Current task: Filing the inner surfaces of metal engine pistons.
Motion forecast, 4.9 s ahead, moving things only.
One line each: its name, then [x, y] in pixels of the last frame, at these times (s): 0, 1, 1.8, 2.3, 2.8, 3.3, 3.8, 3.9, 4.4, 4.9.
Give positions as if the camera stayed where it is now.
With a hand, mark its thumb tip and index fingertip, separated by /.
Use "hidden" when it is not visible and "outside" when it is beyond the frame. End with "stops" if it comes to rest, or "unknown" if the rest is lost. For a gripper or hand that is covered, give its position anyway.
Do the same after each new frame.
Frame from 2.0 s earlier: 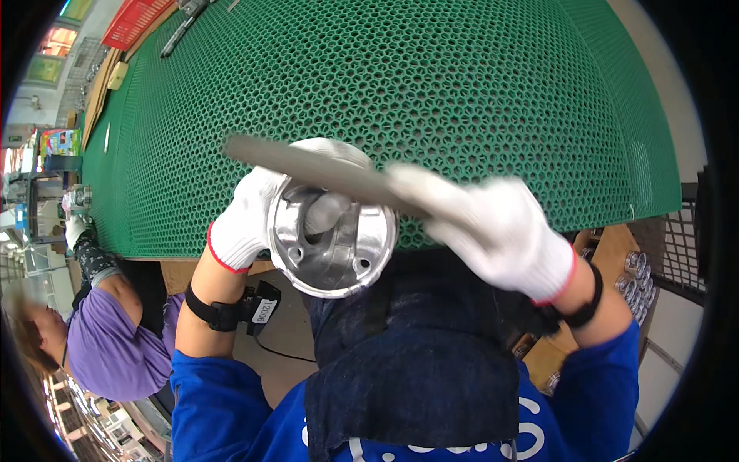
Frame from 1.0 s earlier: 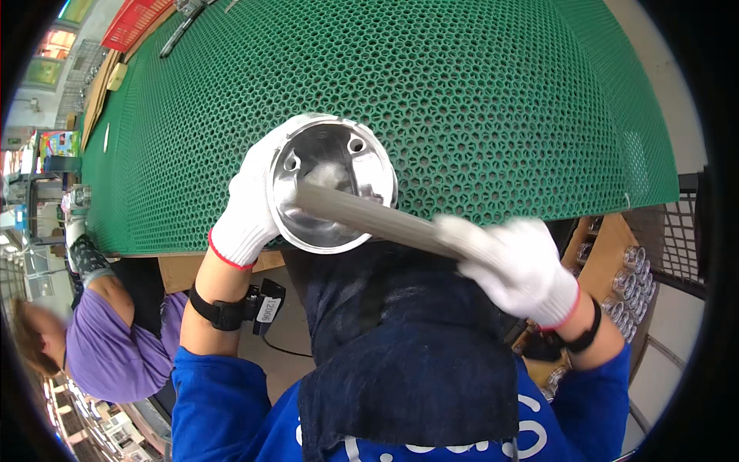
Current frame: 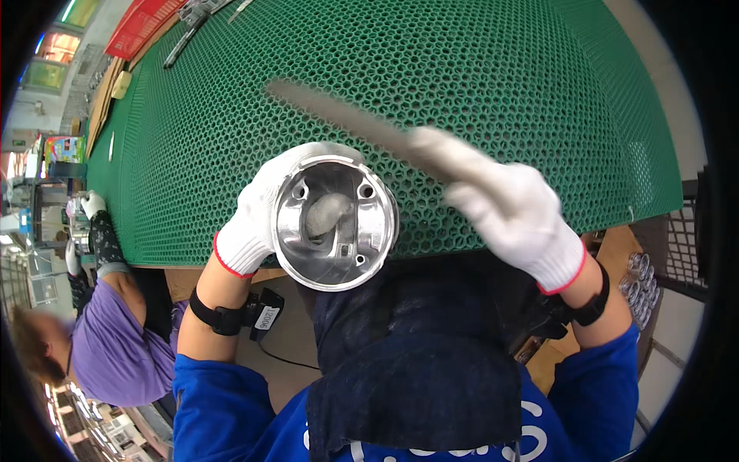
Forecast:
flat metal hand file: [375, 131] [484, 163] [470, 85] [470, 85] [470, 85] [470, 85] [470, 85] [470, 85] [470, 85] [492, 98]
shiny metal piston: [335, 222] [342, 212] hidden hidden hidden [127, 188] stops
shiny metal piston: hidden hidden hidden hidden hidden hidden [558, 228] [396, 133] [339, 122] [339, 122]
shiny metal piston: hidden hidden hidden hidden hidden hidden [525, 70] [312, 55] [261, 110] [261, 110]
shiny metal piston: hidden hidden hidden hidden hidden hidden hidden outside [272, 43] [272, 43]
left hand: [352, 200]/[351, 156] [298, 263]/[317, 234] [425, 197]/[458, 127] [544, 294]/[568, 241] [524, 316]/[555, 277] [485, 284]/[511, 243] outside [110, 431]/[111, 435] [154, 422]/[185, 440] outside
right hand: [452, 195]/[429, 138] [578, 279]/[485, 241] [508, 374]/[517, 366] [508, 398]/[522, 407] [508, 396]/[520, 400] [547, 385]/[554, 377] [575, 178]/[569, 84] [409, 88]/[358, 40] [515, 125]/[498, 81] [550, 150]/[535, 114]

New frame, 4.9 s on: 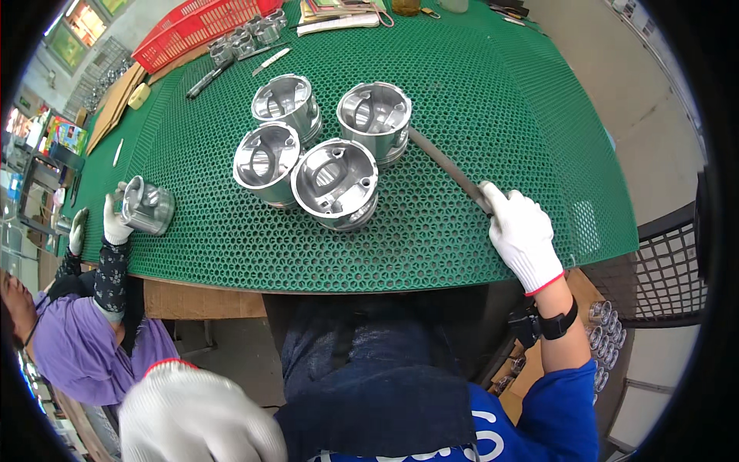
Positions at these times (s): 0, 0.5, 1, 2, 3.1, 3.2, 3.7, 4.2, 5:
flat metal hand file: [457, 174] [483, 240] [502, 285] [350, 245] [431, 306] [393, 283] [327, 249] [354, 191] [478, 184]
shiny metal piston: [336, 185] [336, 185] [329, 257] [325, 264] [339, 251] [337, 250] [340, 256] [338, 258] [269, 275]
left hand: [136, 453]/outside [298, 329]/[303, 296] [310, 252]/[288, 214] [341, 258]/[350, 228] [320, 247]/[307, 195] [336, 251]/[330, 201] [348, 260]/[353, 228] [352, 260]/[355, 219] [285, 296]/[291, 288]
right hand: [500, 216]/[489, 188] [511, 307]/[510, 273] [507, 326]/[517, 293] [404, 282]/[381, 243] [466, 346]/[457, 313] [436, 325]/[420, 290] [399, 293]/[381, 253] [400, 237]/[383, 191] [485, 242]/[484, 201]

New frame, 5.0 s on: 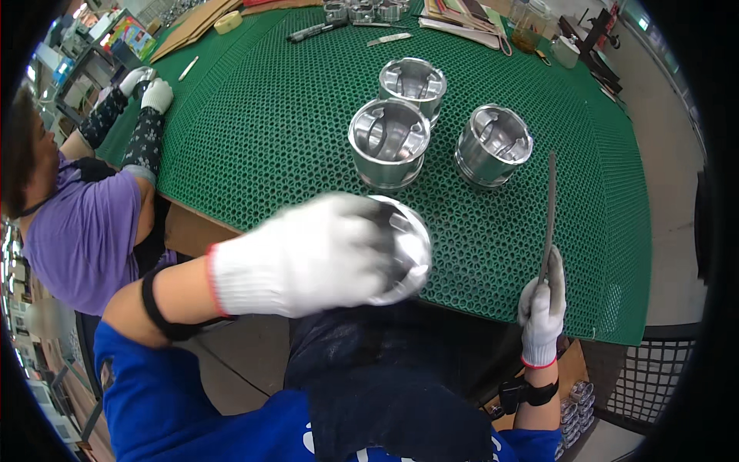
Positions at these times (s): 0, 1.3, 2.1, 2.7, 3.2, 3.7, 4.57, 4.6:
flat metal hand file: [550, 231] [448, 270] [432, 281] [524, 227] [481, 306] [435, 303] [554, 217] [560, 219]
shiny metal piston: [390, 249] [257, 93] hidden hidden hidden hidden hidden hidden
shiny metal piston: [389, 142] [419, 223] [406, 247] [404, 222] [396, 251] [410, 256] [423, 258] [425, 259]
left hand: [359, 276]/[373, 270] [403, 224]/[418, 182] [412, 251]/[433, 222] [400, 235]/[349, 167] [363, 233]/[363, 186] [421, 250]/[435, 219] [388, 241]/[427, 202] [378, 242]/[421, 205]
right hand: [546, 285]/[550, 248] [471, 340]/[475, 289] [477, 337]/[468, 292] [529, 295]/[528, 260] [496, 362]/[499, 329] [469, 339]/[470, 309] [553, 273]/[551, 242] [556, 277]/[556, 246]

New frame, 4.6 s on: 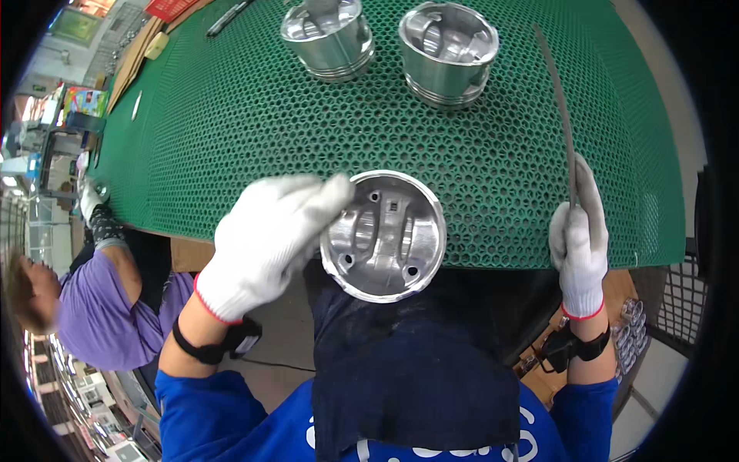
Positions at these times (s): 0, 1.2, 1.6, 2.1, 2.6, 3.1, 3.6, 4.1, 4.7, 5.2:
flat metal hand file: [566, 127] [554, 141] [493, 190] [358, 193] [424, 262] [451, 126] [477, 167] [358, 222] [434, 258] [547, 122]
shiny metal piston: [382, 236] [172, 105] stops
shiny metal piston: [328, 39] [320, 48] [365, 223] [365, 220] [360, 245] [351, 236] [372, 200] [352, 216] [358, 233] [380, 231]
left hand: [325, 229]/[350, 174] [333, 79]/[331, 61] [311, 237]/[290, 192] [364, 222]/[369, 162] [377, 240]/[394, 190] [362, 218]/[341, 143] [337, 248]/[295, 174] [368, 207]/[372, 164] [378, 219]/[389, 175] [343, 226]/[357, 167]
right hand: [577, 210]/[570, 161] [556, 214]/[560, 165] [526, 270]/[521, 226] [432, 276]/[410, 227] [483, 299]/[459, 258] [502, 214]/[487, 155] [515, 255]/[507, 203] [447, 278]/[422, 236] [489, 287]/[465, 246] [572, 195]/[560, 148]

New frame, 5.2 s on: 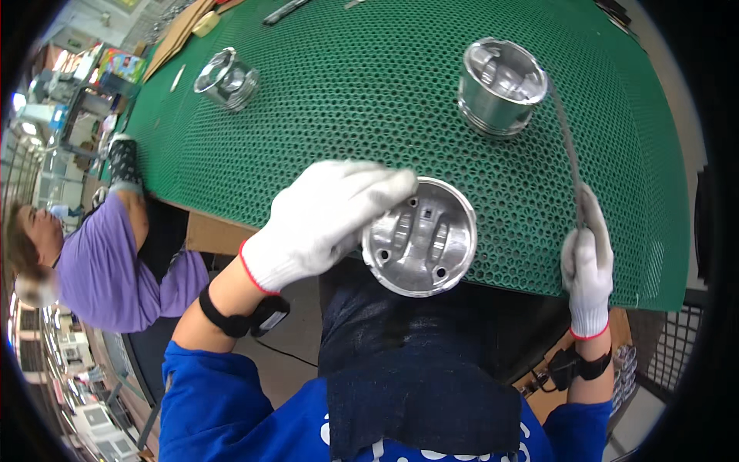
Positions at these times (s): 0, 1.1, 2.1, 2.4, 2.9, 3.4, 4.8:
flat metal hand file: [573, 162] [584, 167] [628, 173] [628, 199] [626, 200] [516, 215] [495, 148]
shiny metal piston: [419, 237] [185, 141] stops
shiny metal piston: [501, 88] [501, 88] [501, 88] [501, 88] [501, 88] [406, 202] [395, 228]
left hand: [384, 227]/[412, 175] [247, 125]/[228, 81] [202, 194]/[206, 152] [168, 194]/[206, 160] [259, 182]/[209, 99] [410, 197]/[408, 155] [401, 216]/[394, 143]
right hand: [587, 229]/[581, 187] [577, 236]/[583, 189] [611, 247]/[612, 188] [634, 221]/[618, 190] [631, 218]/[615, 188] [535, 294]/[545, 241] [533, 241]/[525, 186]

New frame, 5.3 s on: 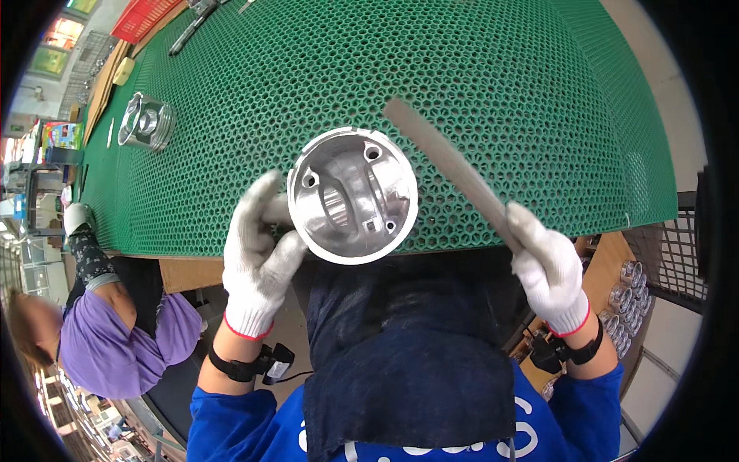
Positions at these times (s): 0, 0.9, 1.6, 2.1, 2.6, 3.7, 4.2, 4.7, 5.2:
flat metal hand file: [464, 177] [376, 210] [341, 177] [350, 170] [395, 119] [495, 74] stops
shiny metal piston: [352, 195] [349, 213] [353, 217] [352, 213] [348, 208] [210, 130] [132, 177] stops
left hand: [309, 236]/[271, 174] [362, 190]/[370, 159] [372, 206]/[375, 164] [380, 213]/[383, 160] [367, 204]/[361, 146] [221, 178]/[200, 153] [243, 204]/[219, 173] [250, 194]/[227, 170] [122, 307]/[103, 224]
right hand: [514, 263]/[504, 217] [454, 269]/[429, 218] [426, 212]/[381, 163] [423, 241]/[404, 179] [454, 178]/[429, 132] unknown

